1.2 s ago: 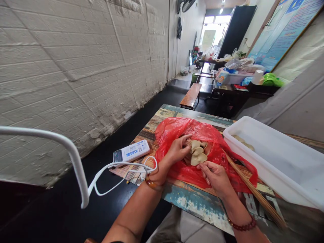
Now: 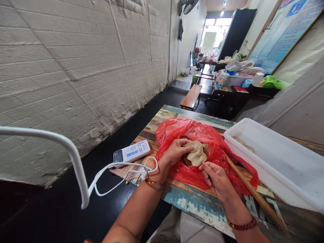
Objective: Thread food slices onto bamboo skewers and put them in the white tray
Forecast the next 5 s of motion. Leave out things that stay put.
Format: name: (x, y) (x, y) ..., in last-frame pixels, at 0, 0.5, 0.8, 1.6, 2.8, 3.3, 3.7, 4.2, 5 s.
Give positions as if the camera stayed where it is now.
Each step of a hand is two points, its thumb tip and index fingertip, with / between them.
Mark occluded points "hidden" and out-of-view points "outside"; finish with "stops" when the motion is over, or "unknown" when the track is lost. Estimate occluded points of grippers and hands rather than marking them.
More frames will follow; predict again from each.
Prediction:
bamboo skewer with food slices: (198, 157) (199, 156) (197, 154) (195, 154) (200, 150) (199, 148) (198, 147) (199, 148) (199, 150)
beige food slice: (195, 146) (196, 145) (193, 144) (192, 144) (197, 140) (195, 139) (196, 138) (197, 139) (194, 139)
left hand: (195, 148)/(195, 148) (197, 146)/(201, 147) (196, 145)/(197, 144) (194, 144)/(196, 144) (197, 145)/(200, 139) (200, 148)/(198, 140) (201, 148)/(199, 141) (203, 150)/(200, 141) (196, 142)/(198, 141)
right hand: (203, 164)/(201, 171) (203, 163)/(200, 169) (201, 163)/(198, 167) (199, 165)/(198, 171) (204, 162)/(200, 165) (202, 161)/(197, 163) stops

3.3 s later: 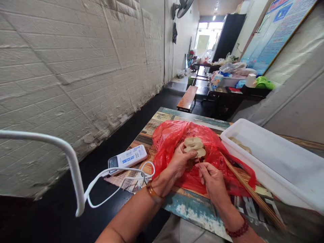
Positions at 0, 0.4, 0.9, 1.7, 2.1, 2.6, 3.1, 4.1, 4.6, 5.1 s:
left hand: (198, 152)/(196, 143) (198, 151)/(196, 144) (201, 153)/(197, 144) (193, 146)/(196, 144) (191, 145)/(194, 143) (192, 146)/(194, 144) (195, 147)/(196, 147) (202, 155)/(200, 144) (199, 152)/(195, 144) (202, 155)/(197, 147)

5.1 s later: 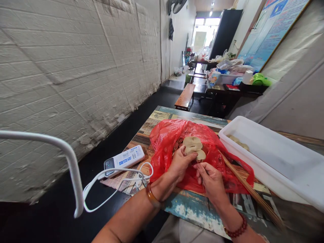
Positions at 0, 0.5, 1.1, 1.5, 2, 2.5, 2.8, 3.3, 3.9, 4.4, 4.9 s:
bamboo skewer with food slices: (195, 152) (197, 153) (194, 155) (196, 155) (193, 156) (199, 156) (211, 162) (215, 163) (214, 162) (203, 162) (196, 165)
beige food slice: (191, 142) (192, 142) (190, 143) (192, 143) (189, 145) (195, 144) (206, 151) (211, 151) (210, 151) (198, 151) (191, 155)
beige food slice: hidden hidden hidden hidden hidden hidden hidden hidden (191, 146) (185, 142) (183, 142)
left hand: (200, 154)/(196, 146) (202, 156)/(198, 147) (189, 144)/(190, 141) (190, 145)/(190, 145) (190, 146)/(188, 141) (188, 144)/(189, 141) (182, 140)/(183, 139) (184, 148)/(189, 142) (187, 144)/(183, 146) (186, 144)/(182, 141) (185, 143)/(182, 139)
right hand: (197, 165)/(195, 169) (199, 165)/(197, 171) (197, 167)/(195, 173) (198, 167)/(195, 172) (198, 167)/(195, 173) (204, 166)/(202, 171) (218, 176)/(214, 178) (223, 179)/(218, 181) (222, 178)/(217, 180) (211, 178)/(207, 180) (205, 181)/(201, 183)

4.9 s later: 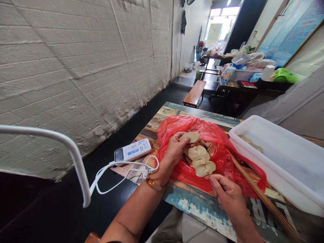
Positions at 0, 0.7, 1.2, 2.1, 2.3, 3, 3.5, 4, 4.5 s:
beige food slice: (190, 138) (191, 139) (193, 139) stops
left hand: (192, 138)/(189, 135) (192, 140)/(192, 136) (194, 142)/(193, 136) (192, 140)/(189, 133) (192, 139)/(189, 133) (193, 141)/(191, 135) (193, 141)/(194, 139) stops
right hand: (211, 178)/(206, 180) (209, 176)/(204, 177) (209, 175)/(204, 178) (210, 175)/(205, 178) (209, 175)/(204, 178) (208, 175)/(204, 176) (208, 175)/(205, 175) (206, 175)/(202, 176) (205, 172)/(201, 176)

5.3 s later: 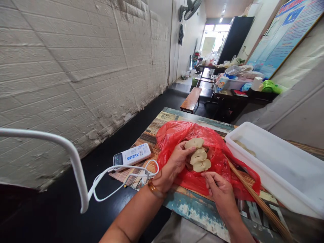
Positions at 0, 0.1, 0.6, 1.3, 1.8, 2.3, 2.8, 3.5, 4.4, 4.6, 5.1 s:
bamboo skewer with food slices: (199, 159) (199, 159) (195, 156) (194, 158) (195, 157) (196, 154) (201, 145) (202, 146) (196, 151) stops
beige food slice: (198, 153) (198, 153) (193, 149) (192, 151) (194, 151) (194, 148) (200, 142) (201, 142) (195, 146) stops
beige food slice: (194, 143) (193, 144) (190, 141) (190, 142) (192, 143) (193, 140) (200, 133) (202, 133) (192, 136) (191, 137) (190, 138)
left hand: (197, 148)/(198, 144) (196, 147)/(195, 144) (190, 142)/(193, 142) (188, 142)/(190, 142) (190, 143)/(192, 144) (186, 139)/(196, 142) (204, 154)/(206, 150) (208, 157)/(210, 157) (194, 142)/(196, 142) stops
right hand: (206, 175)/(201, 176) (204, 176)/(200, 175) (202, 178)/(199, 178) (203, 179)/(199, 180) (204, 179)/(200, 180) (205, 177)/(202, 177) (205, 170)/(201, 170) (204, 169)/(200, 171) (199, 171)/(196, 174) (198, 172)/(195, 176) (197, 172)/(194, 175)

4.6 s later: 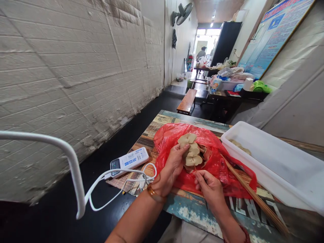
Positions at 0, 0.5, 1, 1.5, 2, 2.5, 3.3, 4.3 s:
bamboo skewer with food slices: (192, 153) (191, 153) (189, 155) (190, 156) (188, 156) (189, 156) (196, 148) (274, 130)
beige food slice: (192, 148) (191, 148) (188, 150) (189, 151) (188, 151) (188, 151) (195, 145) (270, 127)
beige food slice: (187, 139) (186, 140) (183, 142) (184, 144) (184, 143) (185, 144) (193, 137) (263, 120)
left hand: (190, 145)/(193, 144) (191, 146)/(193, 146) (185, 141)/(186, 142) (187, 143)/(188, 145) (183, 142)/(184, 144) (183, 142)/(182, 139) (196, 150)/(197, 147) (195, 143)/(197, 142)
right hand: (196, 173)/(194, 177) (195, 174)/(193, 177) (194, 174)/(193, 181) (194, 174)/(192, 180) (194, 175)/(193, 182) (194, 176)/(193, 181) (200, 169)/(196, 170) (302, 154)/(293, 155)

